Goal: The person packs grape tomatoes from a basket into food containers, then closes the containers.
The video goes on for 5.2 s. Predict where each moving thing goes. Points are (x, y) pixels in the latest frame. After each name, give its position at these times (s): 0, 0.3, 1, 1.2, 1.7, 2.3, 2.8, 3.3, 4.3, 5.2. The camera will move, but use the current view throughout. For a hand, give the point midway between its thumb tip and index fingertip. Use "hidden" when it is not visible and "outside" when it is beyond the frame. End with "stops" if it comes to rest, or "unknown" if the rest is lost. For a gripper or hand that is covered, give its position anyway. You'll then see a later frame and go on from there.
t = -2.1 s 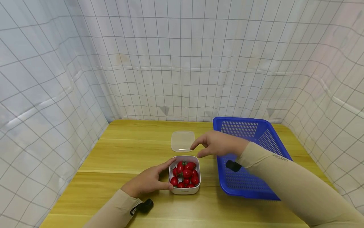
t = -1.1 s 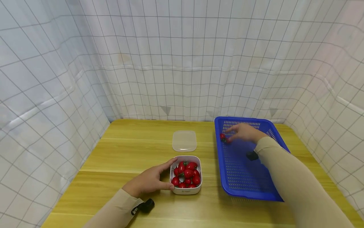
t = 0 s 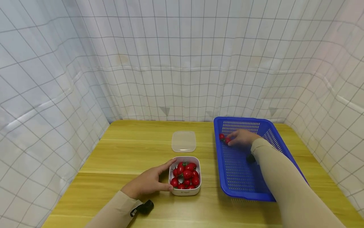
red grape tomato: (227, 141) (227, 141) (227, 141) (227, 141) (227, 141) (231, 134) (217, 130) (192, 148) (179, 180) (179, 180)
right hand: (221, 142) (221, 143) (221, 143) (221, 143) (220, 143) (223, 136) (209, 133) (186, 152) (190, 144) (219, 131)

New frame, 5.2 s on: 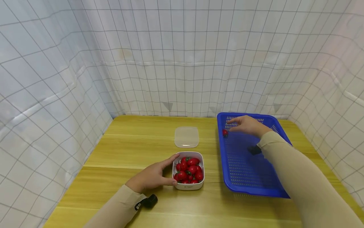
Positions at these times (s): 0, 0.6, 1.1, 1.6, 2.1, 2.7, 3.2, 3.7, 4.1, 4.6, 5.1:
red grape tomato: (225, 132) (225, 132) (226, 135) (226, 134) (227, 123) (201, 138) (192, 150) (191, 153) (190, 154) (186, 167) (186, 167)
right hand: (222, 127) (221, 133) (219, 137) (220, 136) (220, 126) (195, 142) (187, 154) (185, 156) (184, 156) (184, 157) (184, 141)

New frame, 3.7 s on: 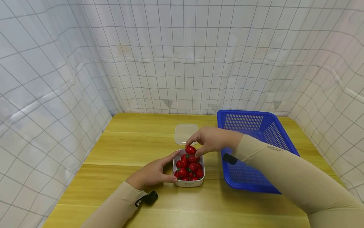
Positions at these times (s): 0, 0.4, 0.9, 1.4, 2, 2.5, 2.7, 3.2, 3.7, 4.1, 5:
red grape tomato: (191, 150) (190, 151) (185, 165) stops
left hand: (174, 164) (174, 164) (174, 164) (175, 164) (165, 136) (166, 125) (166, 125) (167, 127) (169, 129) (170, 132) (171, 135)
right hand: (185, 154) (184, 154) (184, 154) (184, 138) (188, 120) (193, 119) (195, 123) (195, 127) (199, 130) (195, 130) (192, 133)

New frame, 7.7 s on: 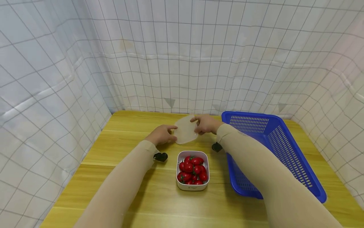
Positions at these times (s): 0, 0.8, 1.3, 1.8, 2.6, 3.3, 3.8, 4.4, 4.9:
translucent plastic lid: (186, 129) (190, 117) (194, 119) (196, 127) (196, 141) (196, 143) (196, 139) (195, 136) (196, 141)
left hand: (172, 133) (174, 117) (177, 119) (178, 126) (180, 129) (180, 136) (180, 138) (179, 135) (179, 143)
right hand: (187, 126) (193, 115) (198, 119) (202, 123) (202, 132) (199, 134) (201, 134) (202, 137) (202, 148)

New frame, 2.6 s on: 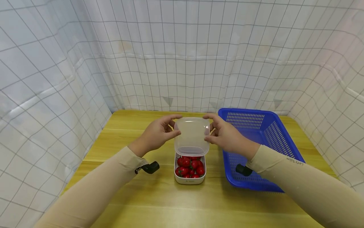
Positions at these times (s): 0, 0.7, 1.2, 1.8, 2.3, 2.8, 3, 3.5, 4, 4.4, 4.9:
translucent plastic lid: (192, 136) (192, 138) (191, 135) (191, 132) (192, 137) (192, 139) (191, 140) (191, 148) (190, 155) (189, 159) (189, 161)
left hand: (176, 125) (176, 132) (177, 134) (176, 131) (176, 139) (176, 142) (176, 144) (176, 151) (176, 158) stops
right hand: (198, 128) (195, 130) (196, 130) (198, 132) (197, 143) (197, 146) (196, 148) (194, 148) (193, 155) (193, 160) (193, 160)

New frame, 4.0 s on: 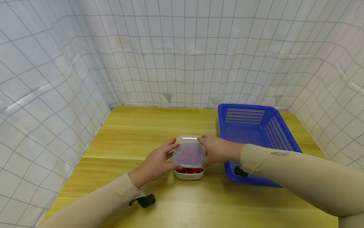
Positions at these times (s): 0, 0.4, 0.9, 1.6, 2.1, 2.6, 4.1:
translucent plastic lid: (189, 151) (189, 155) (189, 157) stops
right hand: (193, 152) (192, 157) (193, 156) (193, 162) stops

